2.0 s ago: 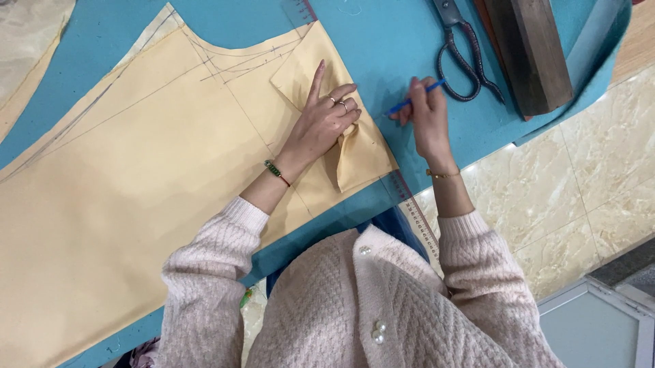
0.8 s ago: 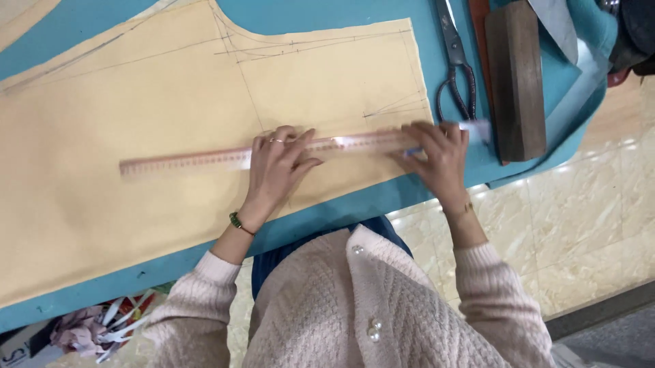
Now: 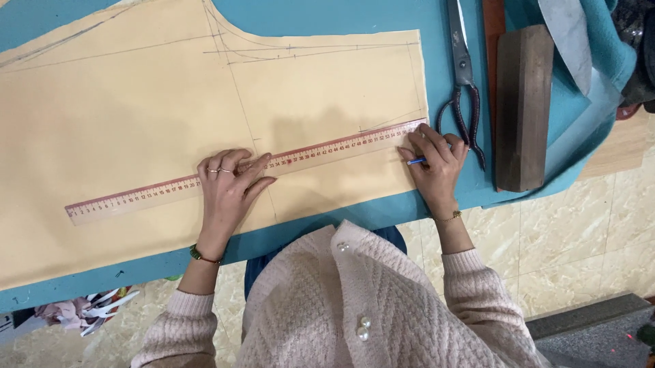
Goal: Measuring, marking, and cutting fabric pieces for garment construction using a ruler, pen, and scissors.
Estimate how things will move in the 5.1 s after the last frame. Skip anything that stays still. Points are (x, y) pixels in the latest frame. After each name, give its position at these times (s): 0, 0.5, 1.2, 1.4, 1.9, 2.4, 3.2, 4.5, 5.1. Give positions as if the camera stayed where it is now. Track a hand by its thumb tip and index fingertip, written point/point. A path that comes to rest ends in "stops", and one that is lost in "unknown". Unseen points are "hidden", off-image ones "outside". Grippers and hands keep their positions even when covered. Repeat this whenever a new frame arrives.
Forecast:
yellow satin trouser fabric piece: (194, 133) (194, 133) (194, 133) (194, 133) (210, 141) (199, 148) (199, 162) (199, 163) (202, 159)
clear ruler with red markings: (251, 172) (245, 166) (245, 169) (245, 171) (248, 170) (246, 166) (145, 191) stops
blue pen: (418, 160) (414, 165) (414, 164) (410, 164) (411, 161) (411, 160) (494, 133) (375, 89) (419, 84)
left hand: (274, 180)/(270, 159) (271, 172)/(270, 152) (304, 147)/(298, 122) (353, 98)/(341, 54) (367, 85)/(352, 25) (370, 120)/(373, 104) (392, 163)/(393, 141) (406, 188)/(401, 141) (406, 188)/(402, 141)
right hand: (398, 146)/(411, 134) (400, 147)/(407, 140) (404, 144)/(405, 137) (403, 149)/(402, 135) (407, 145)/(404, 134) (408, 142)/(404, 132) (481, 124)/(459, 104) (360, 89)/(374, 97) (406, 81)/(417, 90)

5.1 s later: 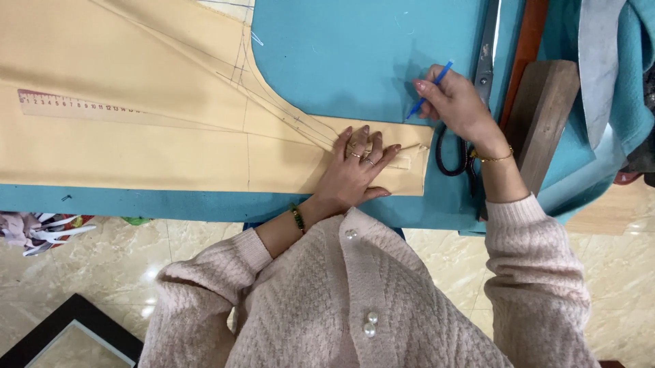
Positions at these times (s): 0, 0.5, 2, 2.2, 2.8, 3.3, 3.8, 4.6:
yellow satin trouser fabric piece: (184, 102) (187, 102) (28, 83) (17, 77) (43, 69) (113, 89) (137, 81) (152, 100)
clear ruler with red markings: (102, 109) (102, 109) (102, 109) (102, 109) (102, 109) (159, 97) (422, 14) (460, 11)
blue pen: (430, 90) (455, 94) (285, 144) (282, 149) (261, 144) (273, 110) (470, 41) (291, 54)
left hand: (388, 194)/(397, 145) (386, 195)/(397, 144) outside outside outside outside outside (210, 1)/outside
right hand: (417, 83)/(426, 97) (442, 87)/(449, 101) (275, 145)/(281, 130) (278, 146)/(280, 129) (252, 140)/(257, 115) (262, 118)/(277, 107) (454, 21)/(463, 17) (270, 60)/(281, 27)

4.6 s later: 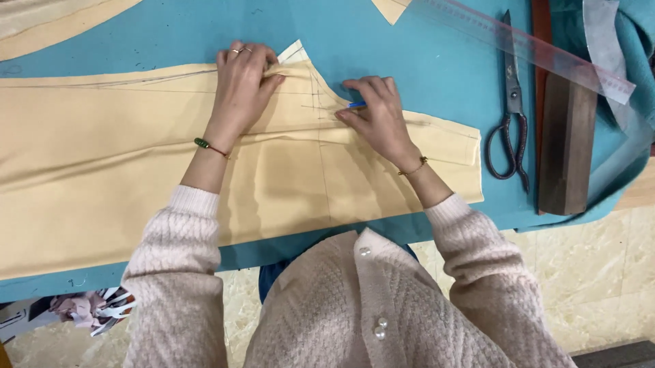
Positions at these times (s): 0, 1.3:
blue pen: (356, 104) (338, 120)
left hand: (284, 78)/(272, 67) (271, 69)/(274, 76)
right hand: (338, 112)/(346, 86) (326, 115)/(323, 90)

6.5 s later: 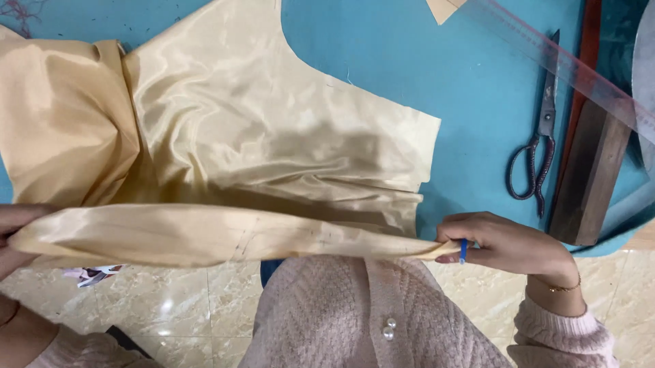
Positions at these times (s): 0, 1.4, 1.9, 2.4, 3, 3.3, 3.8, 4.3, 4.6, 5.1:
yellow satin trouser fabric piece: (235, 164) (251, 140) (234, 126) (267, 36) (287, 124) (292, 131) (289, 137) (273, 141) stops
clear ruler with red markings: (558, 66) (558, 66) (558, 66) (558, 66) (558, 66) (558, 66) (577, 81) (532, 118) (326, 179) (331, 178)
blue pen: (463, 250) (442, 115) (465, 86) (576, 102) (425, 170) (451, 163) (567, 51) (576, 115) (425, 157) (454, 171)
left hand: (73, 237)/(85, 229) (224, 42)/(210, 37) (135, 1)/(126, 6) outside (194, 198)/(192, 204) (208, 209)/(199, 201) (328, 208)/(318, 176) (324, 196)/(327, 188) (265, 162)/(249, 146) (277, 166)/(257, 163)
right hand: (444, 255)/(458, 254) (432, 126)/(441, 101) (436, 94)/(466, 102) (545, 84)/(529, 70) (421, 155)/(418, 157) (450, 155)/(446, 142) (550, 63)/(570, 34) (521, 127)/(545, 104) (406, 169)/(410, 145) (436, 166)/(434, 149)

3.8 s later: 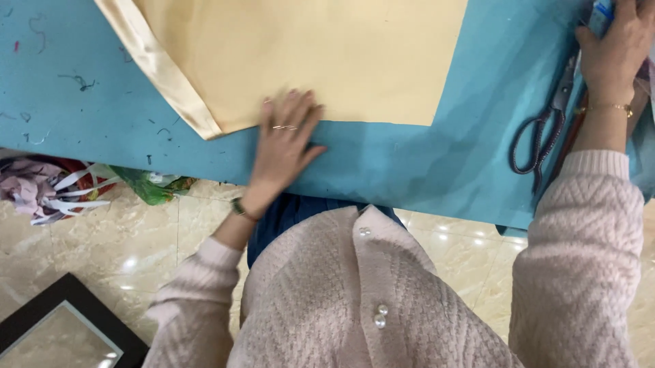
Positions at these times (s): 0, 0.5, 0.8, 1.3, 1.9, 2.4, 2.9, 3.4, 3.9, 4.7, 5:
yellow satin trouser fabric piece: (297, 56) (278, 43) stops
clear ruler with red markings: (614, 36) (582, 44) (339, 88) (340, 92) (339, 83) (334, 82) (336, 83) (344, 83) (345, 84) (334, 85) (330, 84)
blue pen: (603, 10) (613, 64) (442, 100) (471, 116) (488, 165) (407, 160) (329, 133) (337, 129) (440, 131) (329, 126) (322, 124)
left hand: (327, 148)/(323, 107) (329, 125)/(336, 110) (267, 77)/(251, 51) (279, 87)/(256, 81) (268, 80)/(240, 75) (265, 85)/(242, 79) (266, 86)/(242, 80) (268, 83)/(242, 79) (268, 86)/(243, 77) (269, 88)/(240, 81) (269, 88)/(240, 83)
right hand: (580, 26)/outside (548, 78)/(583, 49) (419, 112)/(428, 85) (452, 111)/(455, 88) (483, 158)/(469, 152) (417, 157)/(402, 152) (328, 140)/(321, 127) (335, 134)/(329, 122) (442, 130)/(432, 119) (328, 128)/(320, 122) (321, 125)/(312, 119)

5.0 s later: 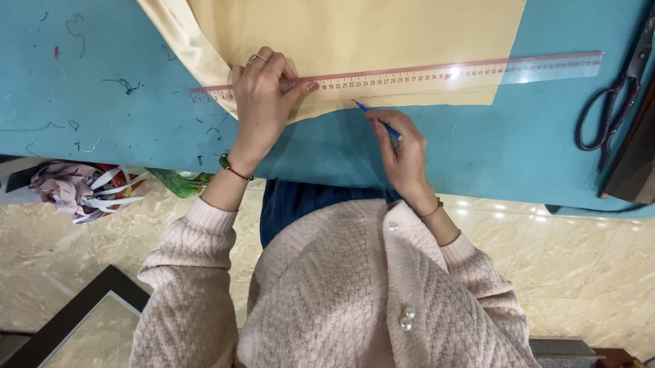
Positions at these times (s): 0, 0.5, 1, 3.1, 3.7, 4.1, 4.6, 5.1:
yellow satin trouser fabric piece: (343, 49) (343, 49) (343, 49) outside outside (291, 29) (293, 53) (302, 3)
clear ruler with red markings: (399, 82) (382, 88) (420, 37) outside stops
blue pen: (380, 121) (437, 117) (528, 61) (491, 54) (485, 49) (502, 163) (585, 197) (515, 39)
left hand: (317, 84)/(290, 83) (322, 85)/(293, 81) (285, 126)/(282, 104) outside outside (220, 182)/(226, 194) (200, 236)/(147, 208) (289, 118)/(295, 115)
right hand: (379, 122)/(368, 117) (433, 109)/(436, 83) (492, 55)/(517, 20) (458, 75)/(482, 19) (462, 64)/(472, 29) (477, 177)/(497, 180) (562, 222)/(555, 225) (492, 37)/(503, 19)

